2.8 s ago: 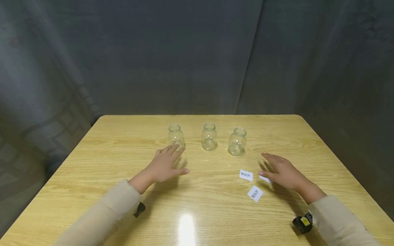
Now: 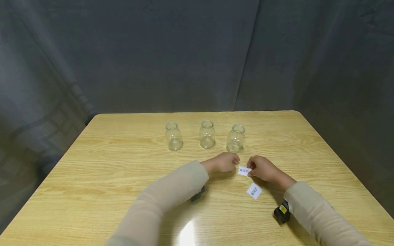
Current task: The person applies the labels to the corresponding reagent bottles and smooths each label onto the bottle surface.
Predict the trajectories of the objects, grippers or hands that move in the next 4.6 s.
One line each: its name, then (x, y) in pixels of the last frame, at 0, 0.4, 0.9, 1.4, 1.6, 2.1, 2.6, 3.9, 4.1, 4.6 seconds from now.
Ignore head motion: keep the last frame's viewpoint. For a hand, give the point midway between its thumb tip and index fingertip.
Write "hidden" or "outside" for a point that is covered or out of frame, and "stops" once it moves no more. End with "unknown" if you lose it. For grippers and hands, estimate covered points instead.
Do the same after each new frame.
white printed label: (245, 172) (245, 171) (245, 171) (244, 164) (243, 160) (239, 154) (236, 150) (230, 159) (230, 162) (229, 165)
left hand: (241, 167) (243, 168) (244, 171) (243, 164) (243, 160) (239, 153) (233, 155) (226, 161) stops
right hand: (252, 173) (251, 173) (251, 172) (249, 163) (249, 159) (245, 156) (241, 153) (233, 157) (232, 158) (231, 161)

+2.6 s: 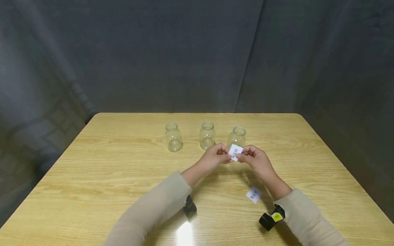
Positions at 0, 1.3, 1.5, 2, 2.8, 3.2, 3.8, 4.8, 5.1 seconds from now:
white printed label: (236, 152) (230, 161) (229, 164) (229, 167) (228, 169) (227, 168) (226, 166) stops
left hand: (234, 157) (226, 163) (226, 165) (224, 165) (224, 167) (222, 167) (221, 165) (224, 166) (221, 164)
right hand: (241, 155) (233, 159) (232, 160) (231, 164) (230, 165) (228, 165) (231, 163) (226, 167) (226, 168)

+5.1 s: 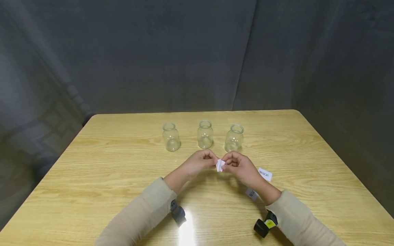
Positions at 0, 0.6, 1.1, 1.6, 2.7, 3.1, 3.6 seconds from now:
glossy label backing paper: (219, 167) (216, 164) (214, 168) (213, 168) (216, 191) stops
left hand: (219, 163) (216, 161) (215, 166) (214, 167) (213, 170) (217, 166) (213, 161)

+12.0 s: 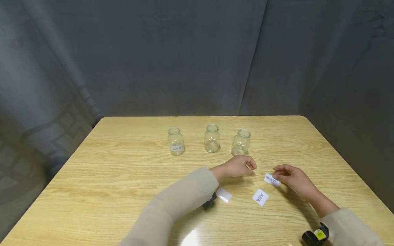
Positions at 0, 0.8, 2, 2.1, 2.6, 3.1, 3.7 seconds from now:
white printed label: (272, 180) (272, 180) (270, 176) (270, 174) (266, 167) (256, 162) (245, 156)
left hand: (259, 174) (268, 178) (268, 175) (267, 173) (264, 166) (254, 159) (242, 155)
right hand: (277, 174) (281, 182) (278, 176) (277, 174) (274, 165) (264, 159) (252, 159)

